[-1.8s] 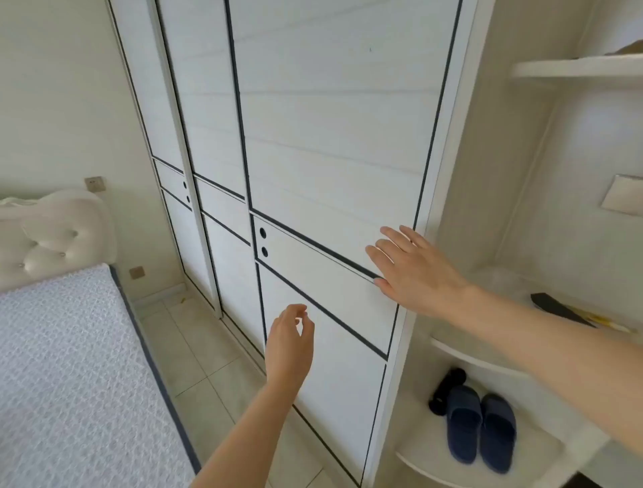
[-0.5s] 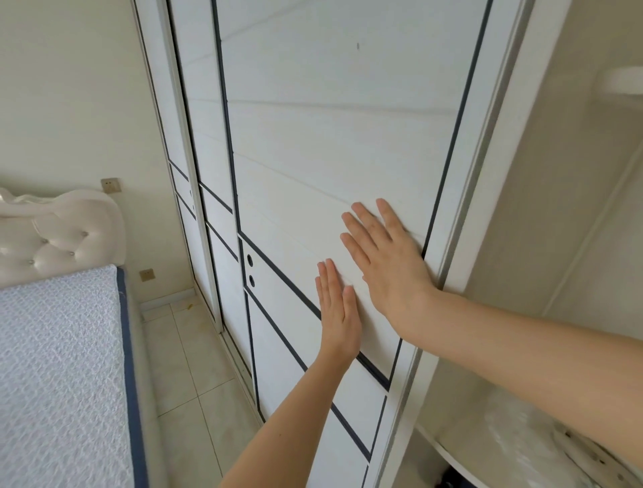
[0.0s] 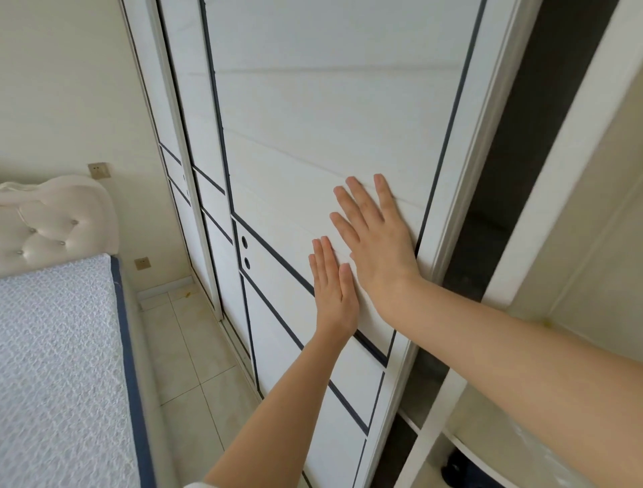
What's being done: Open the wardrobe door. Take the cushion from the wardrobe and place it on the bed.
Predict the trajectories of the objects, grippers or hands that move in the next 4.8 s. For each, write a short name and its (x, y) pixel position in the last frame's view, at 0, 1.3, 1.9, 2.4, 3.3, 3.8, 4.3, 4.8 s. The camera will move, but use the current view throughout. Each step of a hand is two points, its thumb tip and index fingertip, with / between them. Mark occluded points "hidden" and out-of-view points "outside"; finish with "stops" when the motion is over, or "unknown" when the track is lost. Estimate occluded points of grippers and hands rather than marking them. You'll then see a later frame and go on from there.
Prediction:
white sliding wardrobe door: (327, 191) (234, 146) (217, 131) (209, 128) (208, 139) stops
grey cushion with blue quilted panel: hidden (363, 204) (363, 204) (363, 204) (363, 204) (363, 204) (363, 204) (390, 236)
left hand: (340, 264)/(323, 239) (251, 196)/(242, 183) (227, 179)/(220, 168) (220, 174)/(212, 164) (211, 166)/(216, 159) (276, 196)/(282, 190) (355, 217)/(346, 202) (359, 226)/(365, 219)
right hand: (345, 256)/(325, 202) (248, 188)/(233, 158) (223, 172)/(208, 144) (215, 166)/(201, 139) (215, 149)/(212, 139) (311, 196)/(316, 186) (380, 202)/(388, 197) (412, 191)/(430, 190)

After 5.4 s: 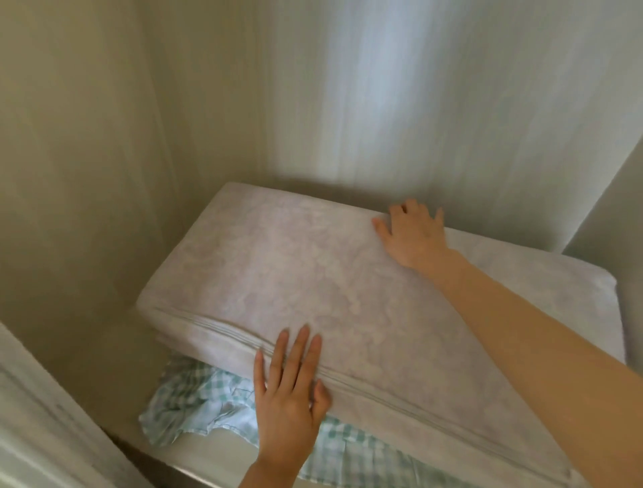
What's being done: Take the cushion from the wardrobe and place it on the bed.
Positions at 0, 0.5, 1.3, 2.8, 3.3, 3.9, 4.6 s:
grey cushion with blue quilted panel: (372, 317) (431, 371) outside outside hidden hidden hidden
left hand: (316, 377)/(317, 336) (347, 371)/(309, 325) (257, 487)/(165, 469) unknown
right hand: (378, 218)/(396, 216) (388, 268)/(394, 234) outside/(406, 446) outside outside unknown

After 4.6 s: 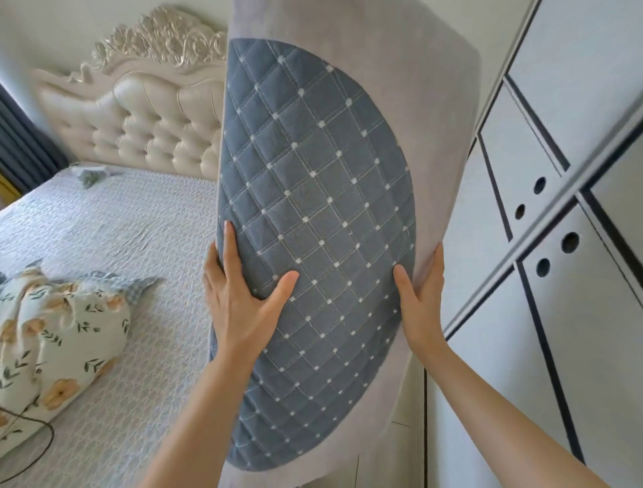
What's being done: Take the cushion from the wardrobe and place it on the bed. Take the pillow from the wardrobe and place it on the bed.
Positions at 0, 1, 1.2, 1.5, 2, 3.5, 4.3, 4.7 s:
grey cushion with blue quilted panel: (332, 236) (284, 176) (266, 179) (252, 187) (257, 219) (270, 239) (254, 233) (254, 233)
left hand: (293, 270)/(225, 218) (270, 148)/(232, 140) (262, 145)/(228, 142) (258, 140)/(229, 145) (242, 168)/(221, 180) (252, 214)/(240, 233) (280, 213)/(277, 212) (323, 235)/(320, 234)
right hand: (398, 263)/(439, 242) (324, 130)/(342, 115) (309, 123)/(323, 110) (292, 119)/(297, 107) (265, 146)/(265, 136) (269, 191)/(265, 183) (289, 194)/(281, 195) (306, 212)/(299, 219)

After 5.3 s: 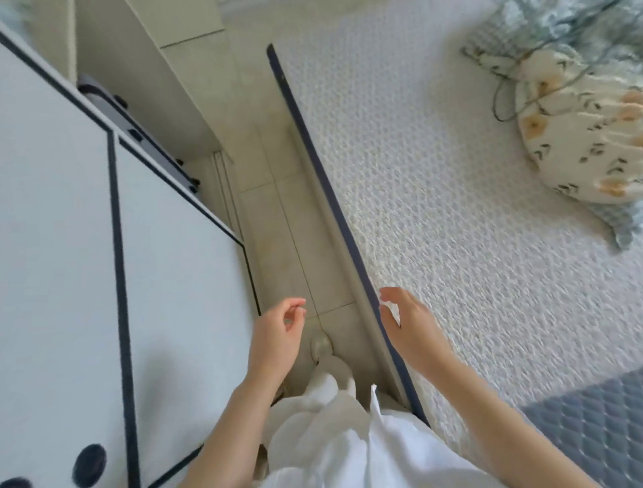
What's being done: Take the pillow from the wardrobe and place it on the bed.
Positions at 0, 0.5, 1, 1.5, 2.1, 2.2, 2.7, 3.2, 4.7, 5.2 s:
floral pillow with green gingham back: (14, 15) (14, 15) (14, 15) (14, 15) (14, 15) (14, 15) (14, 15) outside outside outside
left hand: (300, 309)/(308, 304) (208, 180)/(216, 170) (167, 90)/(169, 87) (86, 34)/(54, 28) (50, 58)/(16, 53) (41, 68)/(8, 63) (22, 56)/(28, 62) outside outside outside/(14, 98)
right hand: (384, 305)/(380, 292) (283, 181)/(283, 169) (223, 69)/(219, 63) (93, 2)/outside (33, 37)/outside (32, 43)/outside (24, 41)/outside (23, 39)/outside outside outside

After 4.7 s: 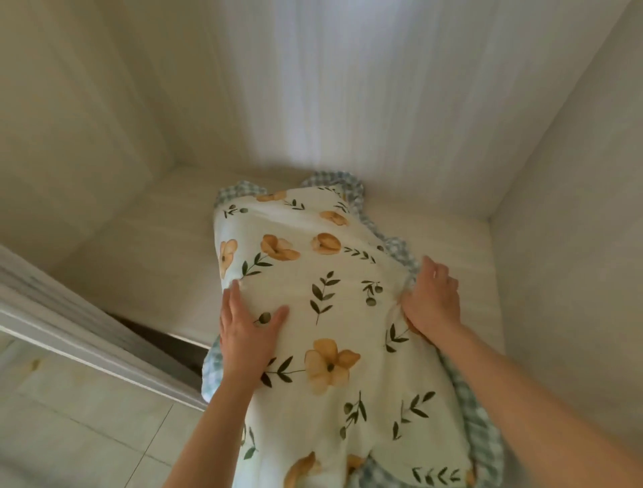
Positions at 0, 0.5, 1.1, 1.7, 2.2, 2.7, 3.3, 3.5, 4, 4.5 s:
floral pillow with green gingham back: (337, 337) (324, 338) (302, 369) outside outside outside outside outside outside outside
left hand: (290, 304)/(234, 280) (261, 291)/(226, 304) (250, 387)/(183, 348) unknown
right hand: (403, 289)/(424, 263) (379, 283)/(384, 296) (406, 342)/(393, 352) outside/(262, 484) outside outside outside outside outside outside

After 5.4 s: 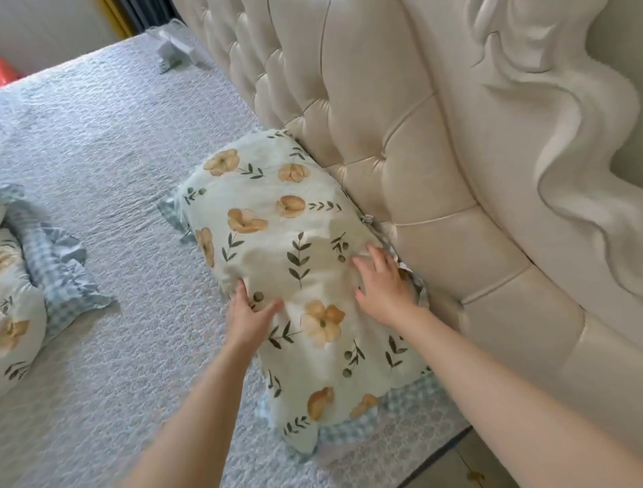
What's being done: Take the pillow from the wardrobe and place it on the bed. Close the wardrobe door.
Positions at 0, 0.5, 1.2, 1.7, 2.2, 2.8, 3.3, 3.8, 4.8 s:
floral pillow with green gingham back: (296, 277) (299, 277) (320, 263) (320, 263) (320, 263) hidden hidden hidden hidden
left hand: (283, 298)/(242, 279) (285, 301)/(237, 280) (267, 390)/(266, 381) outside outside unknown
right hand: (362, 287)/(355, 257) (360, 297)/(362, 258) (318, 355)/(317, 319) outside outside unknown

